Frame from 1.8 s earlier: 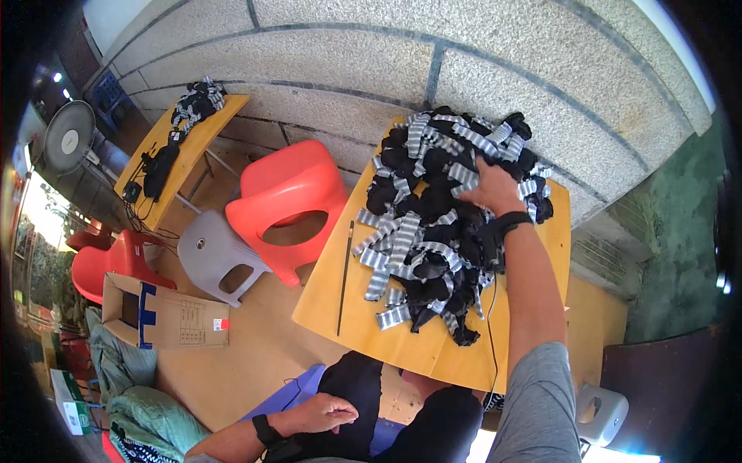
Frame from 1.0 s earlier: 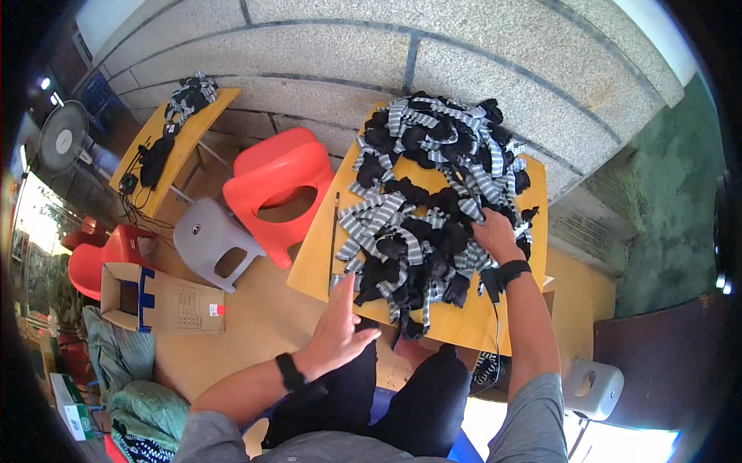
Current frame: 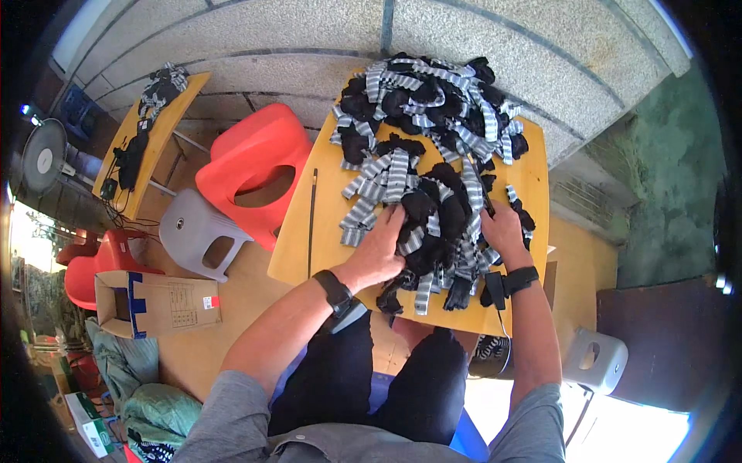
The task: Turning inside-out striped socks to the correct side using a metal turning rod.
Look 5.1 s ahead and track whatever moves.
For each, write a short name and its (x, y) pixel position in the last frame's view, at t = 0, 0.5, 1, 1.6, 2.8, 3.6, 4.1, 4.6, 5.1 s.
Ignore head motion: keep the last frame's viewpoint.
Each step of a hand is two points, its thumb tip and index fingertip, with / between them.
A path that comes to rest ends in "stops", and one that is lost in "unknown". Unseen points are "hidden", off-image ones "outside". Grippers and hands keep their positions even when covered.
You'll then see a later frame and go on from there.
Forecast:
black metal turning rod: (485, 194) (515, 256) (504, 261) (551, 290) (389, 446) (442, 414) (443, 406) (430, 404) (411, 402)
striped sock with black end: hidden hidden (413, 253) (470, 342) (325, 444) (389, 436) (391, 429) (387, 429) (378, 432)
pile of black and striped socks: (427, 179) (433, 182) (437, 165) (434, 158) stops
left hand: (398, 251)/(404, 203) (388, 307)/(381, 275) (406, 270)/(401, 242) (429, 371)/(456, 329) (301, 419)/(329, 413) (385, 446)/(390, 433) (384, 441)/(390, 426) (375, 440)/(384, 430) (368, 431)/(381, 426)
right hand: (482, 211)/(488, 208) (498, 284)/(501, 283) (491, 291)/(496, 289) (515, 353)/(503, 345) outside/(344, 462) (397, 434)/(393, 433) (395, 438)/(391, 429) (388, 437)/(383, 434) (380, 439)/(381, 431)

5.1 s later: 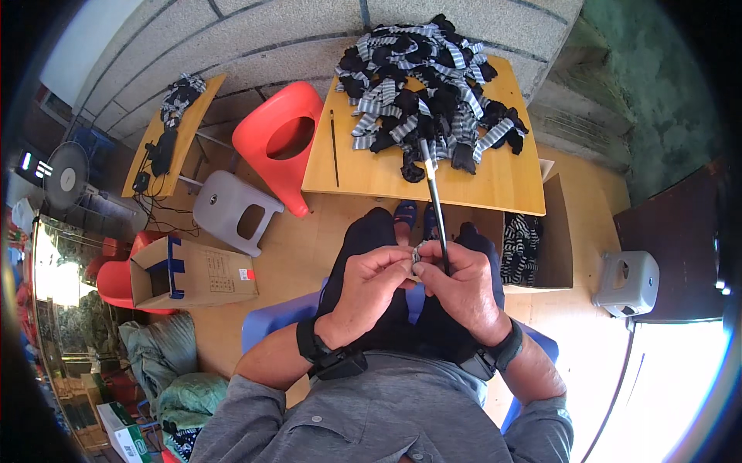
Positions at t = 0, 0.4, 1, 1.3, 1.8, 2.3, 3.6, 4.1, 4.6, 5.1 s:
black metal turning rod: (437, 208) (432, 211) (447, 206) (443, 202) (443, 209) (442, 207) (439, 216) (472, 206) stops
striped sock with black end: (416, 262) (414, 263) (416, 263) (416, 267) (415, 264) (414, 268) (416, 236) (418, 242) (418, 246) (415, 233)
left hand: (406, 261)/(418, 257) (407, 263)/(416, 264) (409, 267)/(410, 271) (405, 264)/(407, 271) (411, 266)/(412, 259) (401, 265)/(399, 266) (408, 258)/(412, 268) (414, 275)/(407, 280) (414, 270)/(400, 269) (416, 258)/(408, 260)
right hand: (420, 267)/(418, 258) (420, 272)/(417, 268) (416, 272)/(420, 272) (423, 272)/(425, 269) (420, 272)/(423, 273) (423, 269)/(428, 270) (422, 269)/(429, 270) (432, 267)/(434, 261) (432, 263)/(435, 261) (434, 252)/(436, 255)

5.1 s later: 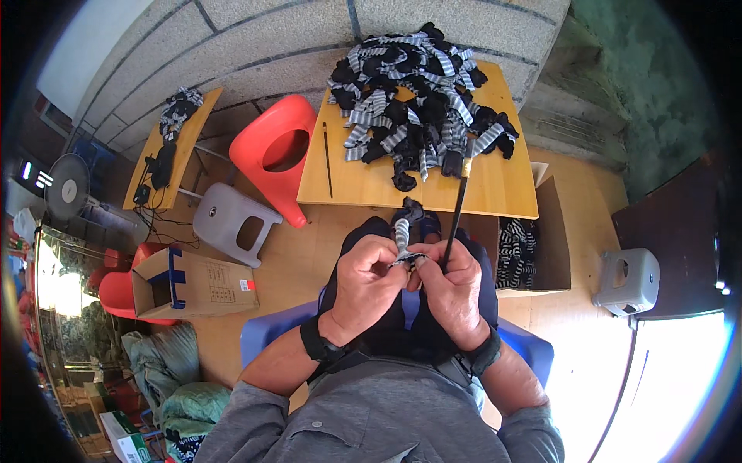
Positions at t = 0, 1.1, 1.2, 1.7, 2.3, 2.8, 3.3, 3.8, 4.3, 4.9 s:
black metal turning rod: (458, 211) (444, 217) (434, 227) (434, 222) (466, 222) (455, 238) (459, 225) (449, 240) (437, 220) (441, 221)
striped sock with black end: (403, 241) (402, 263) (407, 273) (399, 258) (415, 276) (406, 277) (408, 270) (405, 283) (407, 288) (401, 270)
left hand: (405, 265)/(397, 267) (396, 275)/(399, 272) (400, 276)/(404, 277) (397, 265)/(402, 265) (409, 281)/(415, 286) (393, 264)/(395, 275) (399, 276)/(396, 284) (393, 268)/(399, 277) (397, 280)/(399, 277) (392, 276)/(392, 271)
right hand: (422, 259)/(424, 262) (414, 256)/(416, 260) (419, 255)/(418, 260) (394, 277)/(401, 270) (424, 269)/(418, 268) (427, 267)/(423, 262) (422, 268)/(416, 265) (422, 274)/(415, 272) (414, 272)/(409, 274) (401, 282)/(407, 279)

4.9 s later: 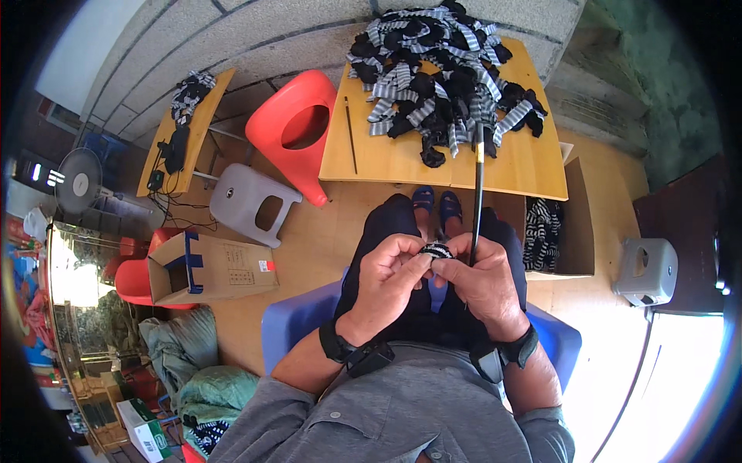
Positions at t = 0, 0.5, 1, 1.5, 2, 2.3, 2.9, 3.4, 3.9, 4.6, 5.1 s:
black metal turning rod: (478, 199) (507, 206) (499, 214) (491, 206) (489, 202) (495, 197) (490, 207) (496, 232) (506, 218) (481, 217) (487, 188)
striped sock with black end: (435, 251) (437, 231) (439, 247) (441, 256) (437, 252) (438, 255) (430, 253) (431, 265) (434, 256) (437, 265) (439, 261)
left hand: (426, 258)/(425, 253) (423, 258)/(425, 249) (428, 255)/(428, 255) (428, 256)/(429, 255) (431, 268)/(436, 255) (438, 266)/(442, 254) (426, 266)/(430, 249) (420, 273)/(421, 266) (421, 266)/(420, 259) (420, 275)/(420, 271) (431, 265)/(433, 259)
right hand: (435, 264)/(441, 261) (448, 259)/(455, 256) (461, 247)/(464, 243) (459, 252)/(459, 248) (447, 257)/(452, 250) (442, 250)/(443, 246) (446, 261)/(444, 254) (448, 270)/(454, 261) (454, 258)/(452, 261) (455, 252)/(453, 256) (447, 250)/(450, 252)

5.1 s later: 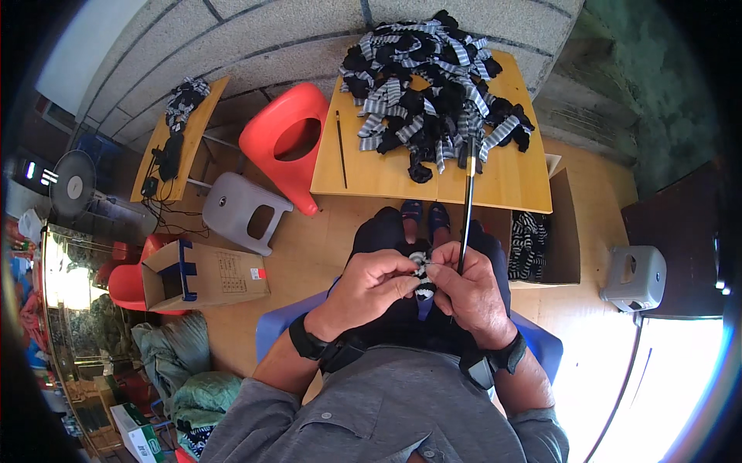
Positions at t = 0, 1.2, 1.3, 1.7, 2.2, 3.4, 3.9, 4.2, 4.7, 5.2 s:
black metal turning rod: (468, 208) (489, 207) (491, 206) (474, 213) (461, 222) (461, 197) (447, 234) (430, 243) (443, 232) (459, 212)
striped sock with black end: (422, 277) (418, 252) (419, 254) (420, 254) (423, 252) (418, 260) (423, 260) (423, 266) (417, 272) (412, 260)
left hand: (415, 280)/(417, 274) (400, 256)/(407, 259) (399, 252)/(406, 256) (402, 249)/(410, 260) (408, 241)/(415, 250) (411, 262)/(418, 262) (414, 263)/(421, 260) (413, 263)/(418, 253) (413, 270)/(424, 256) (404, 265)/(410, 252)
right hand: (430, 266)/(433, 268) (436, 259)/(432, 258) (437, 260)/(434, 260) (444, 252)/(440, 252) (441, 246)/(435, 238) (426, 261)/(437, 256) (430, 276)/(435, 265) (439, 278)/(440, 263) (429, 273)/(431, 271) (423, 262)/(426, 260)

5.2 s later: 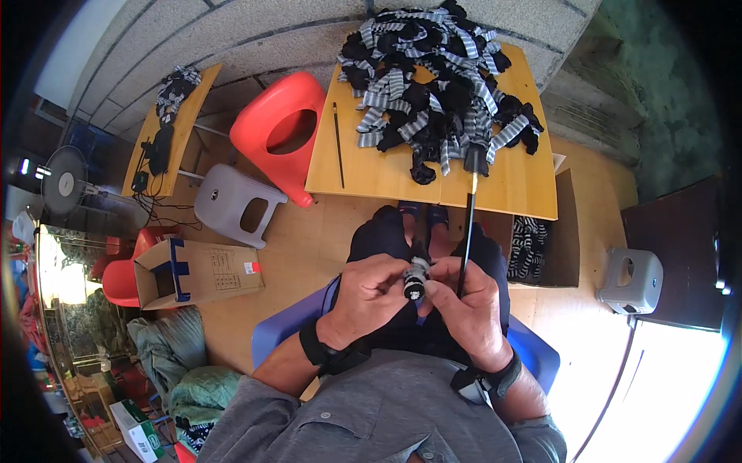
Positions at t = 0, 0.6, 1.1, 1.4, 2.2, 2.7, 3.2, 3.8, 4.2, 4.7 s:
black metal turning rod: (468, 229) (431, 264) (436, 287) (493, 232) (474, 253) (494, 241) (470, 237) (467, 227) (429, 235) (450, 219)
striped sock with black end: (415, 279) (423, 286) (424, 274) (426, 286) (435, 285) (426, 281) (420, 284) (421, 281) (414, 286) (421, 286)
left hand: (406, 282)/(413, 269) (405, 277)/(412, 267) (404, 276)/(413, 271) (410, 282)/(420, 275) (429, 299)/(440, 270) (417, 282)/(427, 270) (415, 282)/(423, 281) (412, 276)/(421, 264) (407, 277)/(409, 271) (404, 286)/(413, 277)
right hand: (428, 283)/(430, 280) (443, 287)/(444, 278) (446, 291)/(444, 283) (444, 291)/(441, 287) (461, 273)/(455, 272) (438, 296)/(441, 273) (425, 292)/(433, 280) (430, 281)/(438, 275) (420, 292)/(424, 285) (431, 285)/(430, 284)

